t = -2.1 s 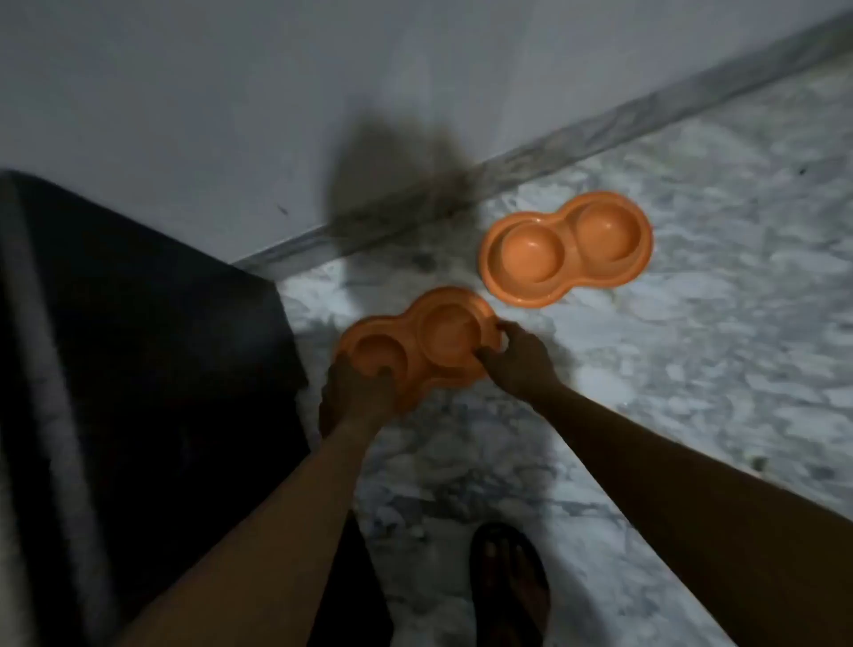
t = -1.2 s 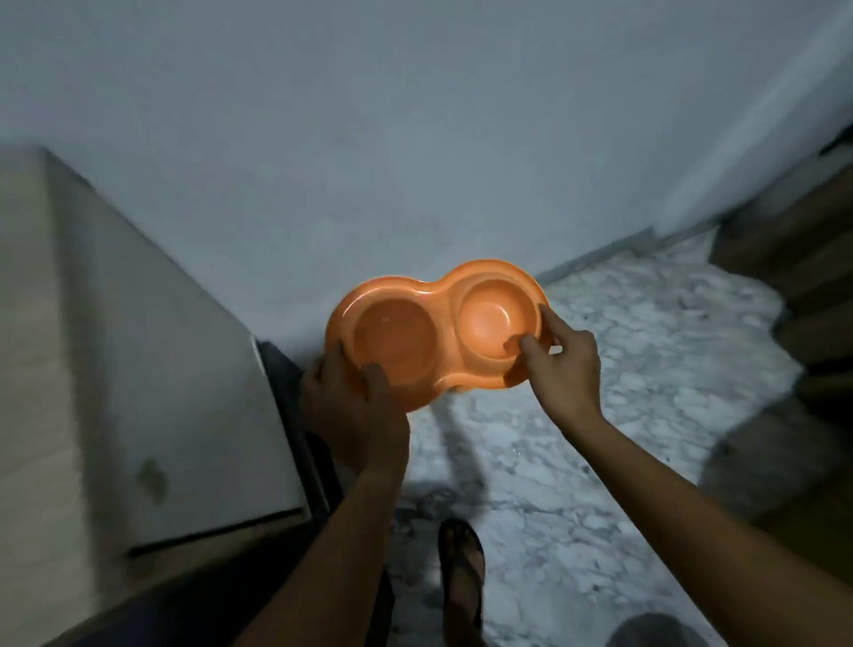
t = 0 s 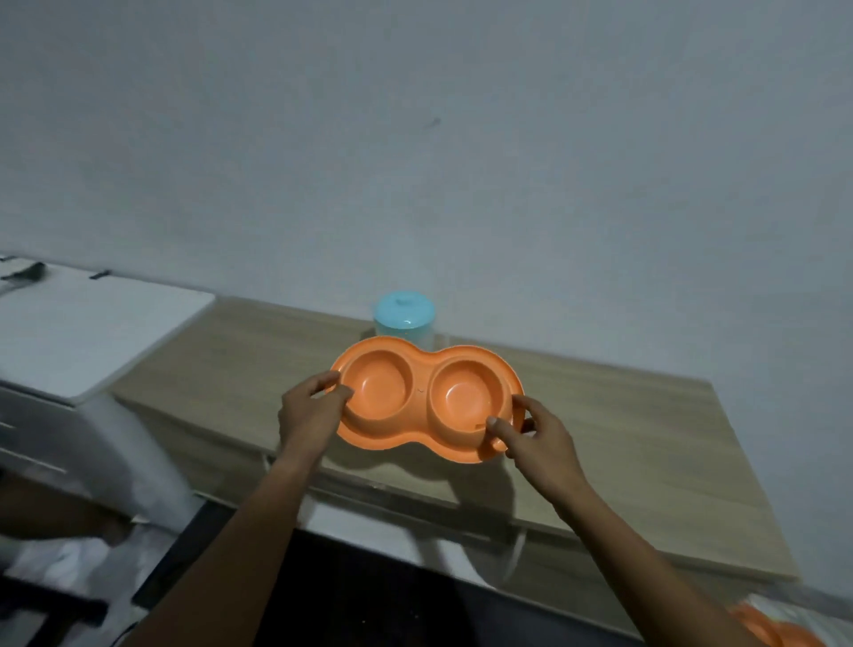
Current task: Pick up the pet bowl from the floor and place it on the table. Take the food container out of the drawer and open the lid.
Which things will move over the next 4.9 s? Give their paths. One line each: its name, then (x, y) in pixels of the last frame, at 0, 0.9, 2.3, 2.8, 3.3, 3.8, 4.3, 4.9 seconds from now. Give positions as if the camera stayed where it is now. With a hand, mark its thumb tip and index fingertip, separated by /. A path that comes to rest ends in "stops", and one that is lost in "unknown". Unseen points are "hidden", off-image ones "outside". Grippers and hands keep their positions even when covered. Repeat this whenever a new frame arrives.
orange double pet bowl: (425, 399) (359, 406) stops
clear plastic food container: hidden hidden (334, 483) (254, 513) (200, 380) (224, 358) (230, 353) (238, 348)
clear lid with blue rim: hidden hidden (337, 477) (259, 503) (207, 373) (229, 349) (235, 345) (241, 341)
left hand: (353, 388)/(345, 373) (297, 396)/(292, 386) (313, 482)/(316, 486) (239, 500)/(238, 517) (195, 372)/(194, 379) (221, 354)/(220, 364) (230, 344)/(237, 350) (260, 331)/(269, 333)
right hand: (489, 416)/(511, 395) (387, 420)/(413, 418) (364, 491)/(360, 492) (282, 535)/(293, 534) (239, 399)/(239, 397) (263, 360)/(260, 371) (266, 351)/(259, 365) (238, 359)/(244, 377)

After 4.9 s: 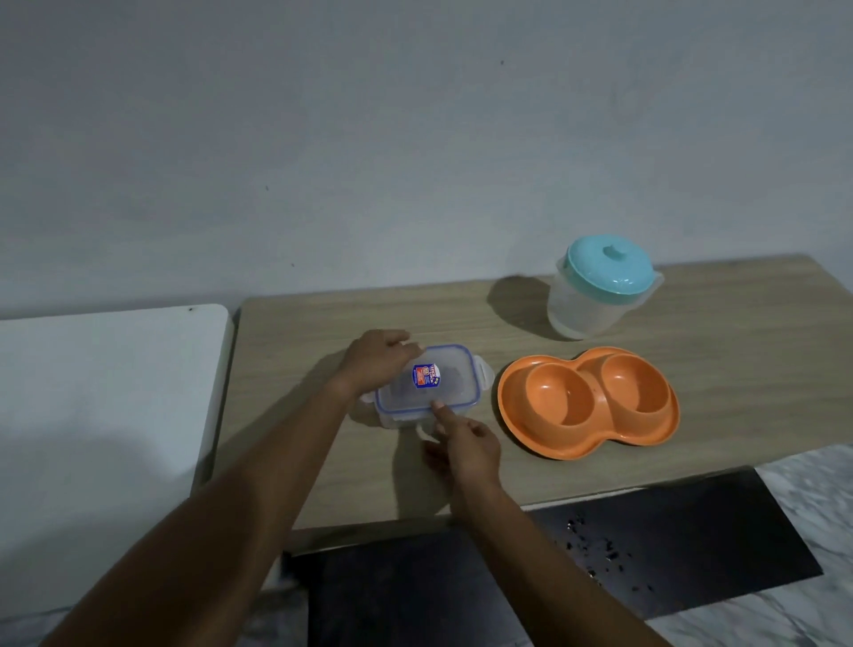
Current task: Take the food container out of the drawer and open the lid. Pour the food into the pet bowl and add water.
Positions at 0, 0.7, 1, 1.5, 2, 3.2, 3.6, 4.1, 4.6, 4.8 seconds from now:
clear plastic food container: (428, 391) (429, 360) (432, 377) (432, 377) (428, 366) (654, 362) (667, 366) (652, 357) stops
clear lid with blue rim: (426, 379) (428, 352) (436, 355) (442, 449) (432, 455) stops
left hand: (421, 349)/(415, 345) (429, 314)/(411, 328) (439, 321)/(428, 329) (436, 491)/(433, 474) (391, 371)/(369, 365) (610, 430)/(566, 372) (598, 448)/(540, 395) (571, 447)/(523, 382) stops
right hand: (431, 405)/(440, 423) (433, 374)/(442, 389) (442, 382)/(440, 399) (471, 445)/(467, 429) (476, 443)/(480, 430) (685, 379)/(692, 335) (671, 375)/(689, 317) (654, 382)/(669, 321) (656, 386)/(675, 324) (659, 386)/(680, 324)

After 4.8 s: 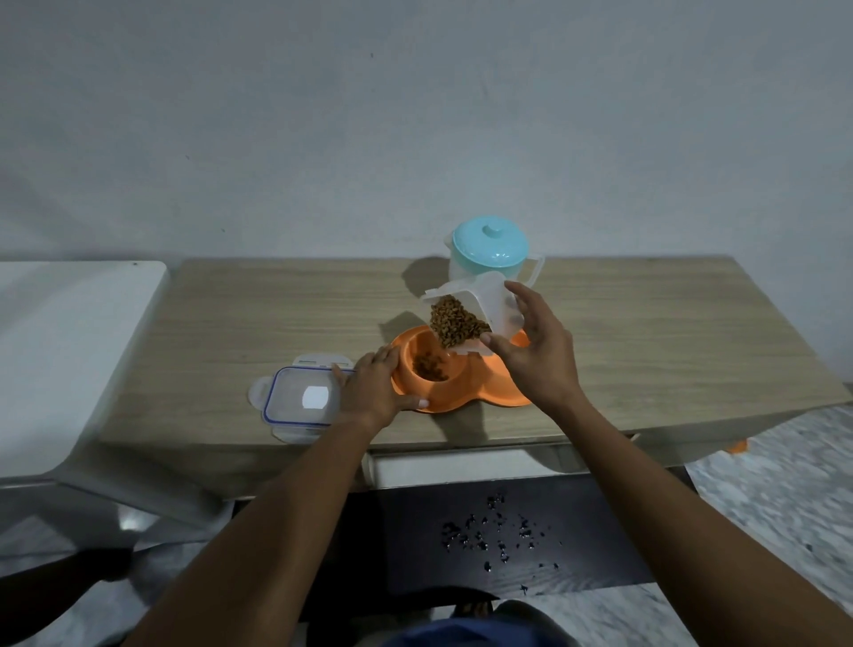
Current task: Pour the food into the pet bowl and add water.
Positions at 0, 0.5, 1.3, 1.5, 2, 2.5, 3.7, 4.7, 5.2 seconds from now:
clear plastic food container: (473, 313) (475, 311) (419, 295) (389, 288) (380, 289) stops
water pitcher with turquoise lid: (488, 253) (488, 253) (488, 253) (488, 253) (488, 253) (488, 253) (552, 285) (578, 309) (583, 309)
left hand: (429, 400)/(398, 342) (429, 400)/(400, 342) (426, 396)/(398, 336) (420, 393)/(396, 340) (413, 394)/(392, 335) (464, 375)/(413, 326) (468, 390)/(426, 326) stops
right hand: (482, 340)/(503, 286) (482, 337)/(508, 285) (447, 299)/(468, 280) (414, 286)/(432, 276) (409, 286)/(411, 296) (493, 277)/(495, 276) (559, 254)/(611, 264) (550, 296)/(606, 286) (553, 296)/(610, 283)

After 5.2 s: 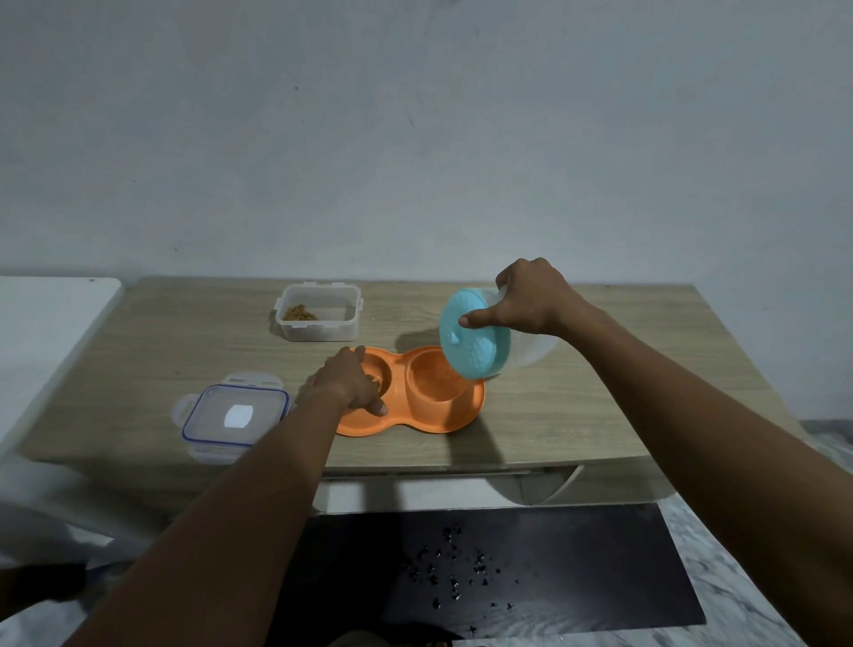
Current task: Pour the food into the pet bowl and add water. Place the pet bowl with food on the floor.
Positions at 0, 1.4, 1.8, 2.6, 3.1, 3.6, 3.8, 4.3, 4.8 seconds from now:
orange double pet bowl: (401, 390) (401, 390) (401, 390) (401, 390) (401, 390) (412, 385) (449, 381) (741, 409) outside
water pitcher with turquoise lid: (494, 334) (505, 331) (464, 293) (421, 290) (421, 290) (421, 290) (421, 290) (421, 290) hidden
left hand: (387, 414)/(357, 348) (388, 412)/(356, 347) (388, 412)/(357, 344) (389, 414)/(357, 345) (337, 371)/(312, 380) (343, 360)/(338, 378) (383, 350)/(380, 367) (677, 375)/(657, 390) outside
right hand: (459, 320)/(515, 308) (482, 312)/(541, 311) (475, 260)/(521, 282) (471, 270)/(474, 289) (474, 371)/(473, 389) (479, 383)/(491, 387) (524, 390)/(530, 390) outside outside

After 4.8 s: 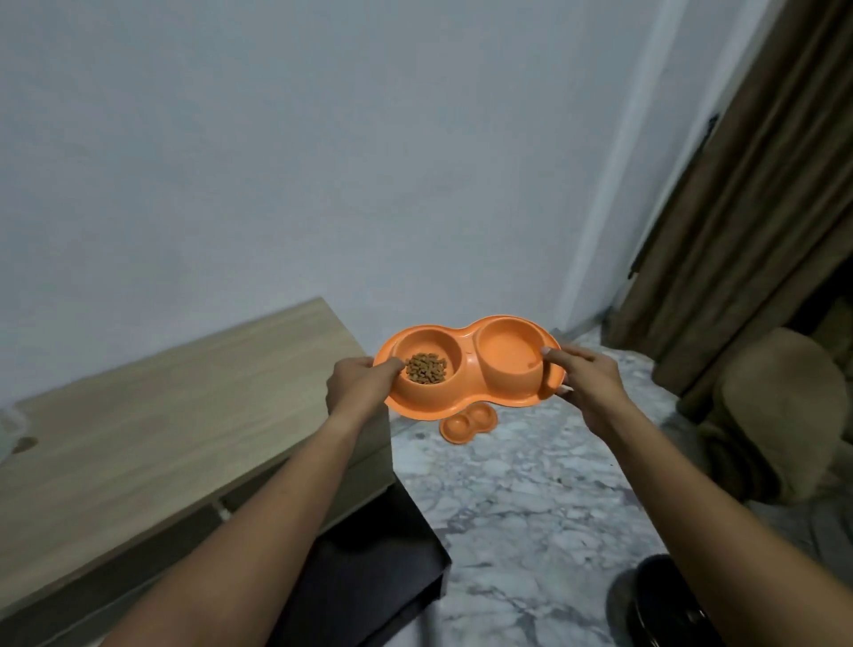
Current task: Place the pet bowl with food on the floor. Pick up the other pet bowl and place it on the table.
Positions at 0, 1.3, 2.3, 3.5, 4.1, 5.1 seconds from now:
orange double pet bowl: (468, 367) (427, 445) stops
orange double pet bowl: (469, 423) (469, 423) (466, 413) (494, 327) (456, 285) outside
left hand: (399, 358)/(394, 377) (407, 462)/(404, 462) (448, 432)/(433, 430) (472, 332)/(461, 332) (413, 299)/(383, 282) outside
right hand: (540, 349)/(546, 350) (450, 430)/(449, 431) (460, 421)/(465, 417) (520, 327)/(526, 327) (502, 279)/(505, 276) (5, 518)/(34, 502)

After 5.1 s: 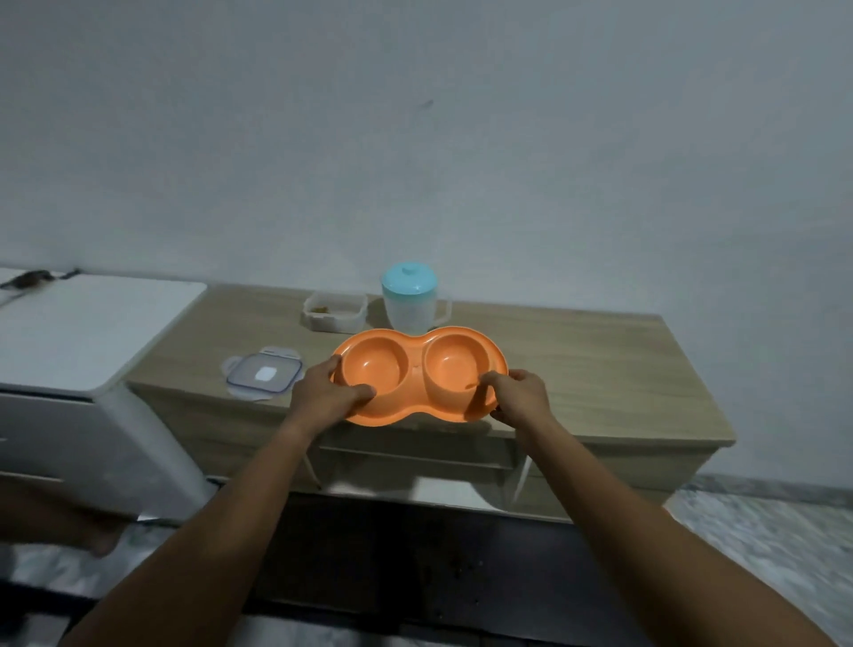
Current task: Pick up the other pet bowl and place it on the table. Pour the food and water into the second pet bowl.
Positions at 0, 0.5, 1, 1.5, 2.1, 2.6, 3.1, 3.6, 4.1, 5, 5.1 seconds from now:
orange double pet bowl: (418, 375) (383, 369) (364, 371) (360, 377) stops
left hand: (377, 391)/(350, 357) (367, 381)/(334, 350) (343, 375)/(320, 351) (302, 384)/(301, 344) (300, 384)/(300, 344) (305, 378)/(307, 335) (315, 377)/(314, 336) stops
right hand: (484, 376)/(493, 374) (430, 365)/(447, 364) (407, 363)/(420, 372) (341, 309)/(357, 317) (349, 306)/(354, 316) (354, 309)/(358, 306) (347, 324)/(366, 305) (334, 333)/(350, 305) stops

